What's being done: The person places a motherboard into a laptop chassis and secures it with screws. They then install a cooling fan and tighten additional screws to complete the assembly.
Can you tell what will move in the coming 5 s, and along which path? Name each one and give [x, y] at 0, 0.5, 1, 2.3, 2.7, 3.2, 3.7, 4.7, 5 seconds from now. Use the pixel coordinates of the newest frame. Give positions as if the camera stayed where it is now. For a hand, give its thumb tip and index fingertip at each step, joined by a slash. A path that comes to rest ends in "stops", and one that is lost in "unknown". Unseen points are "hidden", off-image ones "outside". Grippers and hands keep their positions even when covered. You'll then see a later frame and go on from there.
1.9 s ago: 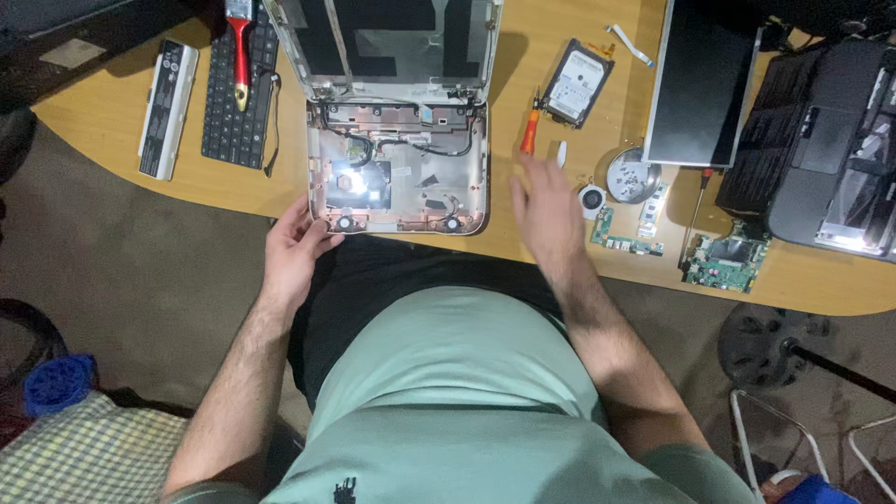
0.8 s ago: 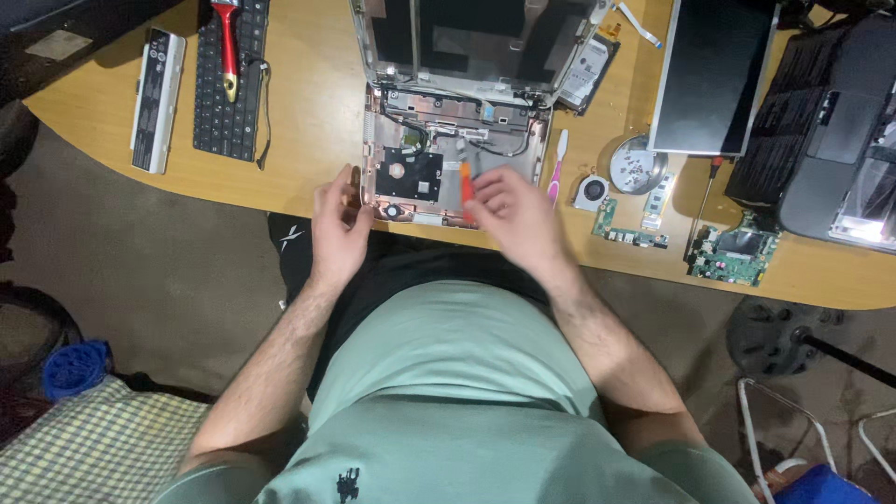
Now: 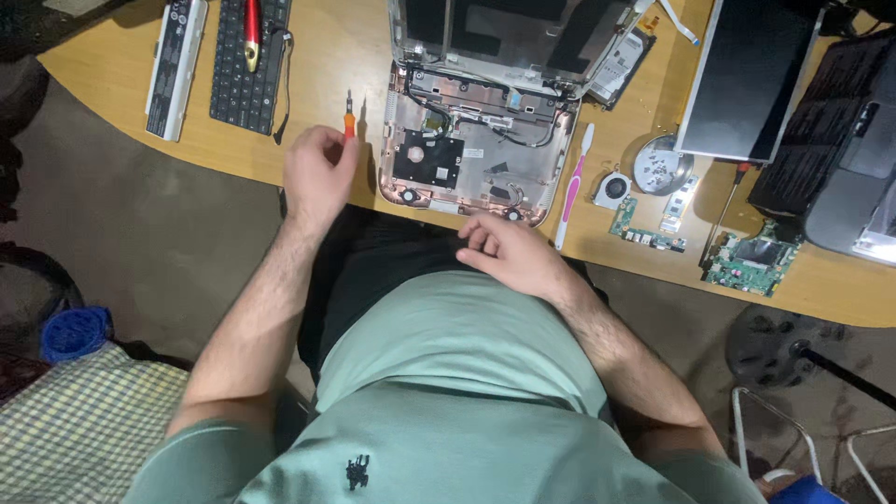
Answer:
green motherboard: [749, 262] [749, 262] [749, 262] [713, 305] [594, 256] [515, 222] [502, 225] [486, 221] [486, 222]
left hand: [355, 141]/[346, 148] [413, 174]/[402, 165] [625, 284]/[599, 279] [684, 329]/[740, 289] [572, 264]/[578, 241] [474, 206]/[478, 199] [459, 133]/[442, 121] [476, 129]/[472, 116] [473, 125]/[469, 119]
right hand: [465, 255]/[465, 238] [544, 269]/[544, 261] [678, 299]/[678, 298] [736, 331]/[735, 324] [632, 282]/[630, 274] [560, 247]/[563, 228] [535, 234]/[538, 221] [515, 230]/[514, 217] [516, 232]/[515, 218]

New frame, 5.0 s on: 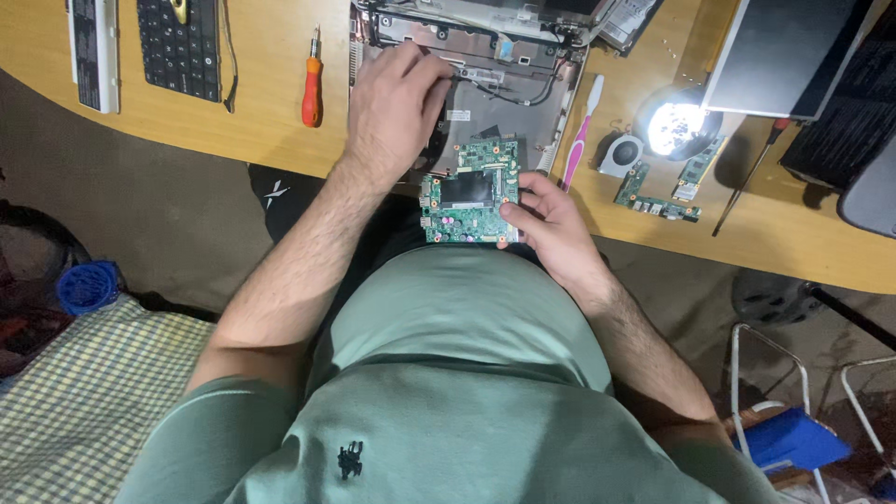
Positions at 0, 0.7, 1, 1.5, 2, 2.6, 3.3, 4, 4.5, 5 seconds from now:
green motherboard: [469, 193] [451, 184] [449, 182] [452, 187] [449, 187] [413, 93] [399, 95] [392, 94] stops
left hand: [448, 80]/[443, 73] [442, 96]/[456, 82] [460, 88]/[468, 82] [489, 108]/[477, 96] [476, 105]/[474, 113] [472, 114]/[471, 111] stops
right hand: [501, 208]/[500, 191] [482, 199]/[483, 174] [478, 196]/[479, 173] [478, 201]/[478, 174] [479, 197]/[485, 165] [449, 131]/[447, 120] [441, 136]/[439, 119] [441, 139]/[453, 111] [440, 146]/[461, 112] [436, 150]/[466, 106]

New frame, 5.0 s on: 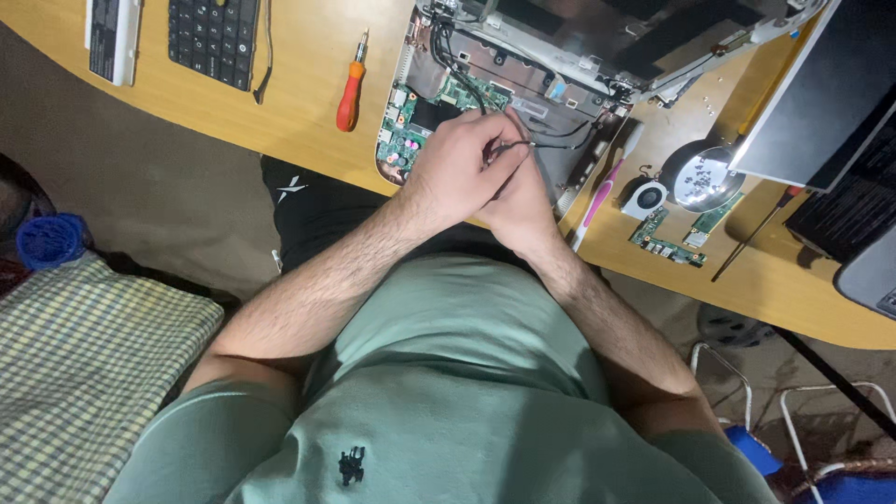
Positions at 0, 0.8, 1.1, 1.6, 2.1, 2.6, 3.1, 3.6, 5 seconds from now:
green motherboard: [434, 116] [432, 116] [431, 116] [436, 125] [436, 125] [443, 130] [459, 143] [455, 140] [451, 143]
left hand: [518, 149]/[515, 149] [515, 148]/[511, 149] [515, 151]/[510, 151] [509, 159]/[506, 133] [395, 144]/[384, 130] [385, 141]/[385, 116] [412, 137]/[400, 118] [412, 127]/[396, 123] [400, 181]/[399, 151]
right hand: [468, 173]/[503, 132] [472, 180]/[496, 147] [476, 183]/[488, 170] [476, 200]/[504, 215] [469, 202]/[481, 173] [478, 190]/[493, 155] [483, 195]/[503, 151] [484, 190]/[504, 145] [492, 192]/[509, 149]

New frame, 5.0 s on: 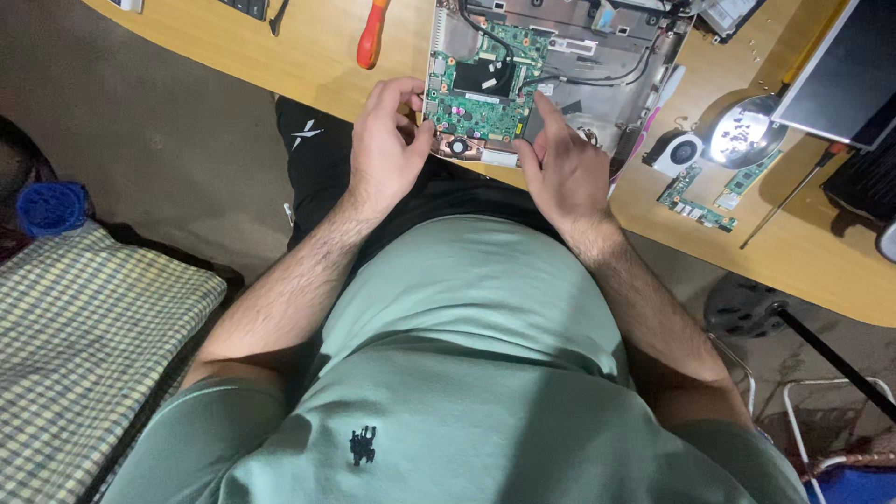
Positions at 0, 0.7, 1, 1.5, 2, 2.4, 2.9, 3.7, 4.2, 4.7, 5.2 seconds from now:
orange-handled screwdriver: [375, 20] [375, 20] [375, 20] [375, 20] [375, 20] [375, 20] [375, 20] [375, 20] [375, 20] [358, 10] [600, 199]
left hand: [425, 125]/[425, 90] [425, 123]/[426, 89] [427, 122]/[424, 88] [424, 121]/[425, 86] [428, 118]/[426, 87] [463, 134]/[452, 113] [498, 161]/[486, 157] [482, 162]/[470, 155] [455, 119]/[435, 128] [356, 33]/[346, 46] [587, 201]/[587, 201]
right hand: [518, 142]/[539, 96] [516, 141]/[540, 97] [519, 142]/[540, 95] [515, 140]/[539, 93] [522, 180]/[526, 144] [599, 202]/[608, 195] [608, 213]/[615, 208] [589, 205]/[596, 194] [583, 200]/[589, 182] [570, 203]/[571, 191] [604, 200]/[607, 177]

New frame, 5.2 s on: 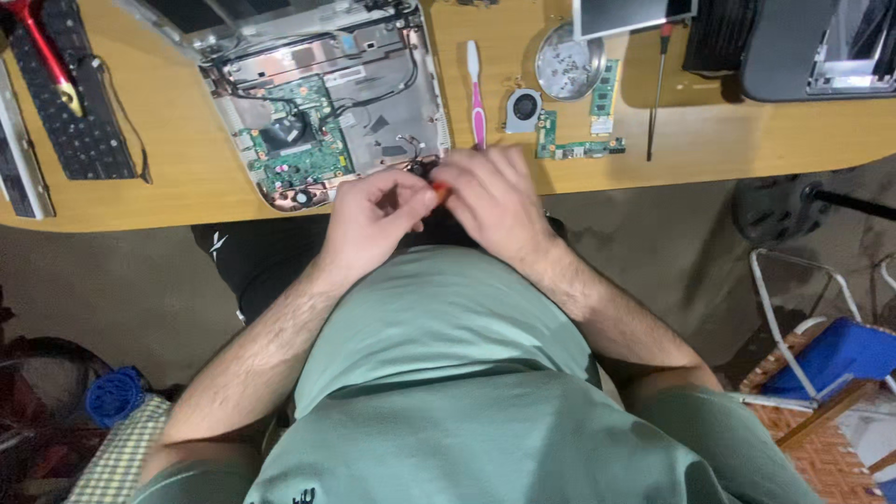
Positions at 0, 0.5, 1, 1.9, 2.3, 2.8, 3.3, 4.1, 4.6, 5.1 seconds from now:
orange-handled screwdriver: [438, 190] [563, 113] [550, 118] [492, 157] [499, 190] [536, 168] [550, 134] [521, 152] [523, 152] [553, 139]
small cooling fan: [522, 109] [527, 111] [499, 73] [476, 44] stops
round metal screw dish: [568, 63] [568, 63] [564, 65] [509, 99] [507, 105] [506, 105] [502, 111] stops
pink and white toothbrush: [477, 109] [477, 109] [477, 109] [467, 107] [467, 123] [460, 124] [452, 118] stops
left hand: [431, 197]/[431, 197] [522, 148]/[530, 90] [503, 96]/[501, 61] [469, 105]/[456, 105] [465, 145]/[460, 108] [479, 148]/[466, 83] [501, 161]/[476, 59] [497, 171]/[470, 73] [500, 170]/[472, 74] [507, 148]/[482, 101]
right hand: [446, 189]/[431, 170] [565, 117]/[564, 94] [553, 116]/[550, 100] [495, 153]/[491, 137] [486, 189]/[502, 175] [510, 164]/[505, 177] [510, 138]/[539, 126] [499, 145]/[521, 144] [498, 145]/[521, 145] [531, 132]/[545, 131]

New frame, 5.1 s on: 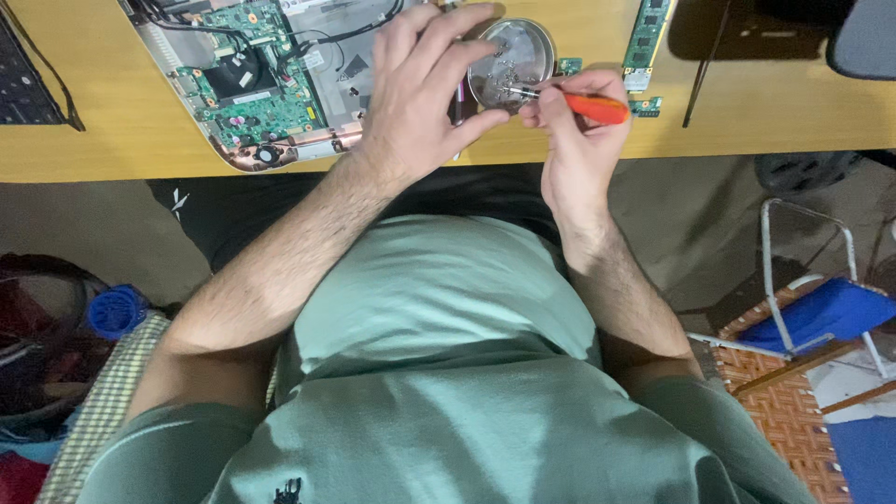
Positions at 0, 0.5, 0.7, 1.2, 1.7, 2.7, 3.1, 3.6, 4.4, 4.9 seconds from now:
orange-handled screwdriver: [577, 102] [507, 122] [479, 125] [465, 124] [456, 133] [446, 147] [450, 143] [387, 146] [347, 127] [330, 137]
left hand: [517, 113]/[490, 47] [427, 143]/[413, 114] [385, 161]/[370, 133] [353, 142]/[358, 139] [370, 140]/[365, 136] [374, 139]/[372, 132] [353, 146]/[342, 122] [296, 186]/[291, 183] [276, 163]/[278, 144] [273, 163]/[277, 143]
right hand: [549, 90]/[567, 90] [482, 113]/[496, 115] [445, 114]/[464, 117] [426, 121]/[445, 115] [411, 130]/[439, 122] [403, 150]/[430, 133] [408, 141]/[429, 130] [356, 153]/[370, 137] [321, 131]/[328, 120] [304, 141]/[311, 129]

